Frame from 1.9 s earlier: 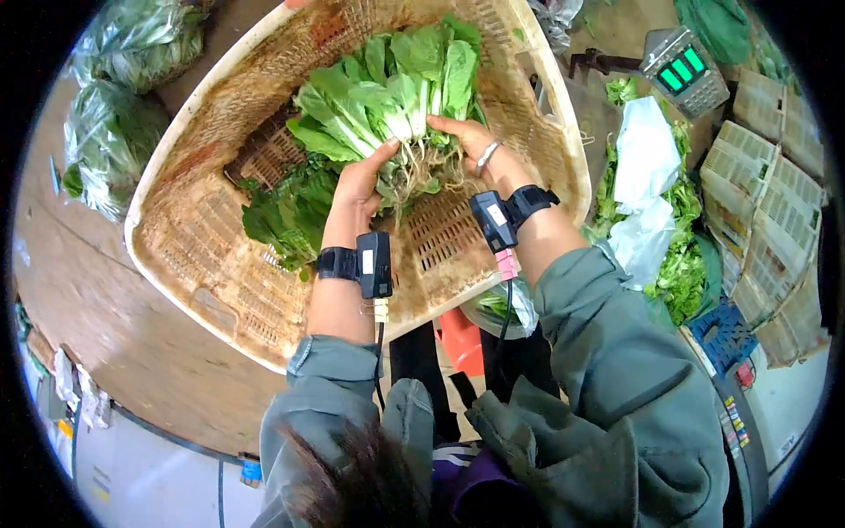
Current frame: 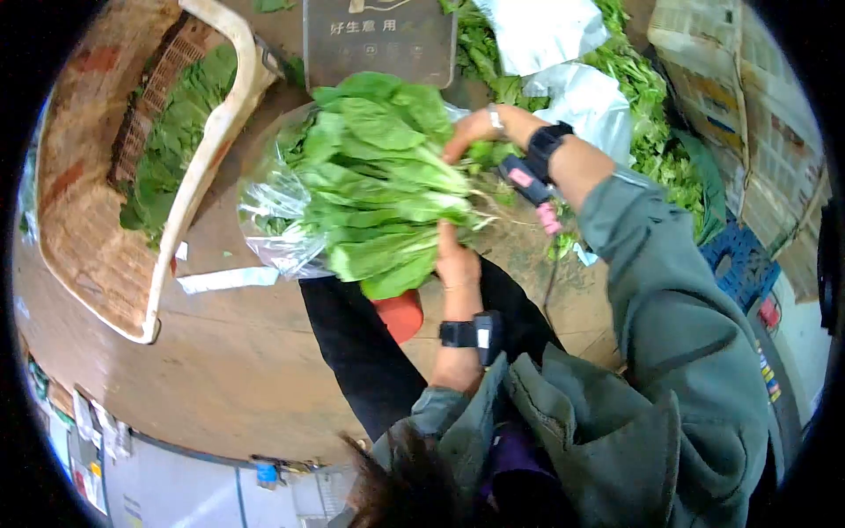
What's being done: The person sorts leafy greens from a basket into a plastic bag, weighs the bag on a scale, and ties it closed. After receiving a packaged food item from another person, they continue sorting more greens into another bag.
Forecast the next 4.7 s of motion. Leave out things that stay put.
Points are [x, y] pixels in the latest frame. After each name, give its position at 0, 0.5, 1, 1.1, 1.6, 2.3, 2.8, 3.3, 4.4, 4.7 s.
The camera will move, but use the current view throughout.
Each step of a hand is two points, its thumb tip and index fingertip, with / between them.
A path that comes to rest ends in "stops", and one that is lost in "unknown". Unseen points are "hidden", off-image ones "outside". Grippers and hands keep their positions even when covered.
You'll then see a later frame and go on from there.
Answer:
large bunch of leafy greens with roots: [383, 182] [403, 177] [391, 163] [383, 169] [402, 157] [425, 152] [421, 149] [429, 198] hidden hidden
clear plastic bag of greens: [293, 198] [293, 198] [293, 198] [293, 198] [293, 198] [379, 171] [394, 169] [419, 231] [339, 203] [324, 241]
left hand: [447, 217]/[446, 206] [461, 183]/[467, 187] [442, 202]/[439, 189] [443, 209]/[438, 192] [424, 201]/[448, 152] [421, 202]/[435, 143] [423, 193]/[426, 123] [433, 237]/[450, 206] [212, 288]/[227, 273] [238, 290]/[243, 276]
right hand: [456, 165]/[457, 158] [428, 126]/[438, 115] [455, 193]/[420, 119] [454, 192]/[417, 124] [455, 183]/[419, 120] [510, 142]/[506, 138] [502, 233]/[488, 213] [544, 195]/[538, 163] [583, 233]/[590, 211] [332, 275]/[310, 261]

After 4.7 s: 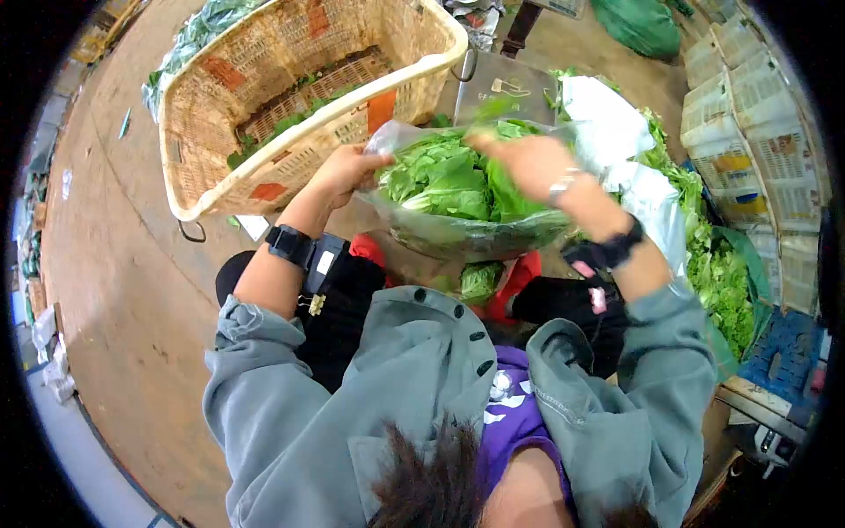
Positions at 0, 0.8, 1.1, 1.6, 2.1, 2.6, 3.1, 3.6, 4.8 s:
clear plastic bag of greens: [465, 187] [469, 184] [484, 174] [484, 177] [617, 150] [571, 44] [545, 40] [550, 58] [526, 48]
cream plastic basket: [306, 103] [306, 103] [306, 103] [306, 103] [306, 103] [306, 103] [306, 103] [306, 103] [258, 103]
left hand: [394, 148]/[394, 156] [382, 116]/[395, 119] [400, 121]/[403, 126] [436, 115]/[443, 130] unknown
right hand: [489, 170]/[468, 163] [476, 127]/[477, 128] [594, 115]/[598, 106] [584, 134]/[576, 137] [774, 111]/[772, 120] [684, 49]/[684, 55] [642, 24]/[642, 29] [654, 31]/[650, 33] [377, 52]/[383, 34]

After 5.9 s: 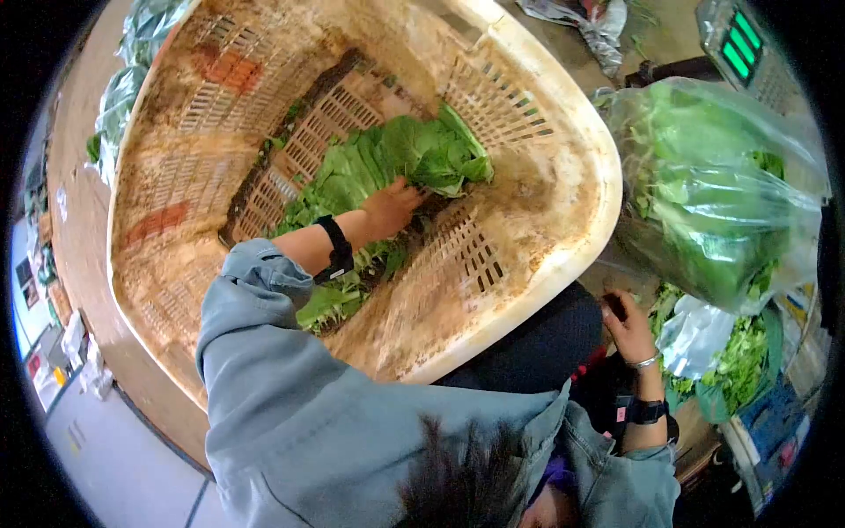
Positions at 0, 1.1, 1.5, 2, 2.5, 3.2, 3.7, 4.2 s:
clear plastic bag of greens: [706, 191] [706, 191] [706, 191] [706, 191] [706, 191] [780, 266] [765, 232] [769, 238]
handful of leafy greens: [370, 172] [304, 185] [223, 168] [199, 157] [274, 196] [766, 226] [740, 219] hidden
left hand: [392, 220]/[408, 207] [289, 208]/[302, 173] [183, 210]/[193, 128] [152, 228]/[190, 174] [78, 223]/[205, 25] [770, 294]/[769, 263] [762, 293]/[785, 262] unknown
right hand: [608, 307]/[613, 286] [644, 326]/[645, 304] [467, 280]/[479, 147] [233, 272]/[242, 152] [739, 381]/[784, 261] unknown

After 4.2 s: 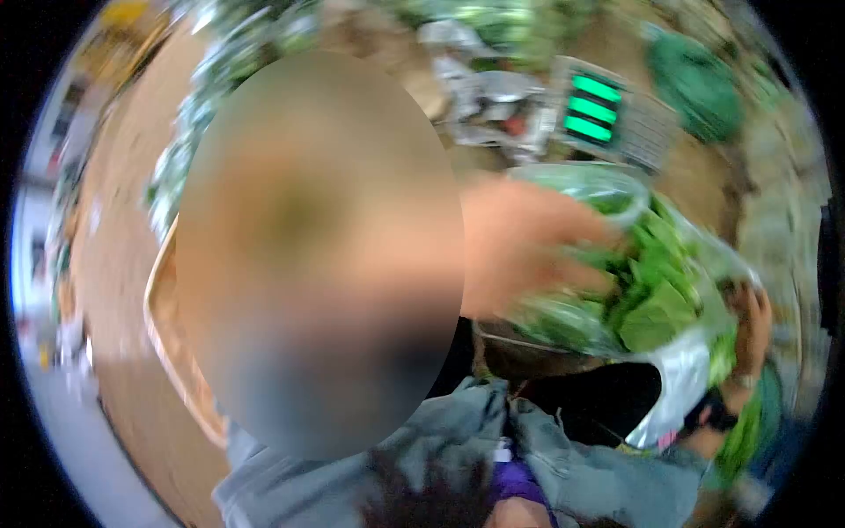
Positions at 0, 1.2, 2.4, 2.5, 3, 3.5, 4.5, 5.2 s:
clear plastic bag of greens: [621, 264] [474, 288] [627, 313] [623, 313] [598, 282] [598, 282] [641, 349] [623, 346]
left hand: [433, 238]/[451, 202] [196, 269]/[188, 244] [520, 408]/[568, 340] [516, 399]/[563, 335] [391, 206]/[416, 195] [518, 301]/[507, 240] [703, 342]/[684, 328] [668, 368]/[694, 315]
right hand: [735, 267]/[734, 256] [330, 340]/[335, 273] [500, 316]/[485, 294] [484, 319]/[472, 299] unknown

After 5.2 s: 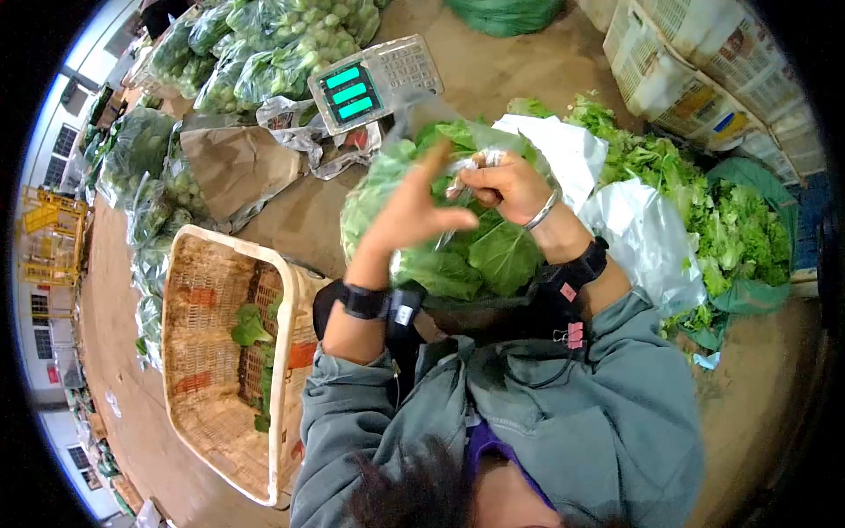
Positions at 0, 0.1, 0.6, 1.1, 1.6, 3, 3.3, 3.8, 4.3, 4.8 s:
clear plastic bag of greens: [446, 218] [444, 221] [454, 226] [442, 218] [444, 216] [437, 211] [416, 210] [424, 217] stops
left hand: [460, 203]/[435, 148] [453, 211]/[446, 178] [378, 168]/[395, 182] [435, 167]/[438, 179] [444, 179]/[445, 181] [444, 153]/[451, 169] [447, 146]/[443, 166] [456, 182]/[460, 176] [455, 172]/[454, 159] [443, 165]/[439, 162]
right hand: [466, 170]/[464, 182] [461, 165]/[461, 178] [444, 241]/[430, 198] [461, 188]/[444, 162] [455, 212]/[460, 206] [467, 145]/[460, 139] [451, 178]/[458, 177] [468, 173]/[453, 161] [471, 164]/[473, 160] [449, 151]/[450, 152]

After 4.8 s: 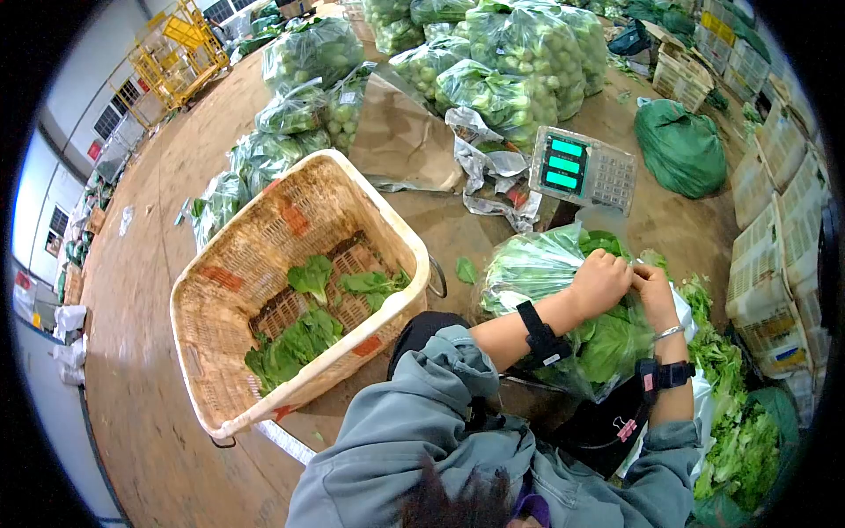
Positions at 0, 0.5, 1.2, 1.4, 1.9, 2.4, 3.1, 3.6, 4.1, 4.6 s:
clear plastic bag of greens: [565, 306] [577, 316] [567, 313] [561, 306] [562, 302] [570, 312] [581, 314] [579, 315] [575, 301] [572, 281]
left hand: [622, 278]/[620, 274] [597, 287]/[586, 285] [601, 296]/[591, 297] [602, 275]/[594, 287] [605, 280]/[606, 274] [612, 275]/[611, 275] [610, 294]/[610, 286] [619, 290]/[614, 287] [617, 286]/[616, 282] [623, 293]/[626, 286]
right hand: [626, 269]/[623, 269] [619, 260]/[621, 268] [616, 273]/[614, 280] [618, 275]/[616, 283] [610, 274]/[609, 269] [618, 289]/[621, 284] [619, 295]/[620, 292] [623, 287]/[620, 288] [648, 266]/[642, 266] [635, 287]/[639, 280]

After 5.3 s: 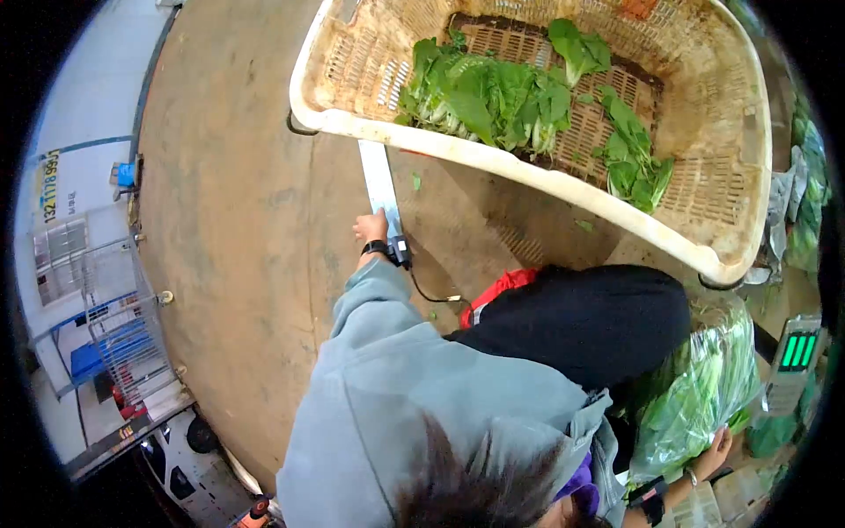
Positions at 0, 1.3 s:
strip of labels on blue backing: [379, 185] [711, 452]
left hand: [382, 206]/[367, 217] [676, 389]/[684, 379]
right hand: [721, 428]/[723, 424] [695, 440]/[721, 455]

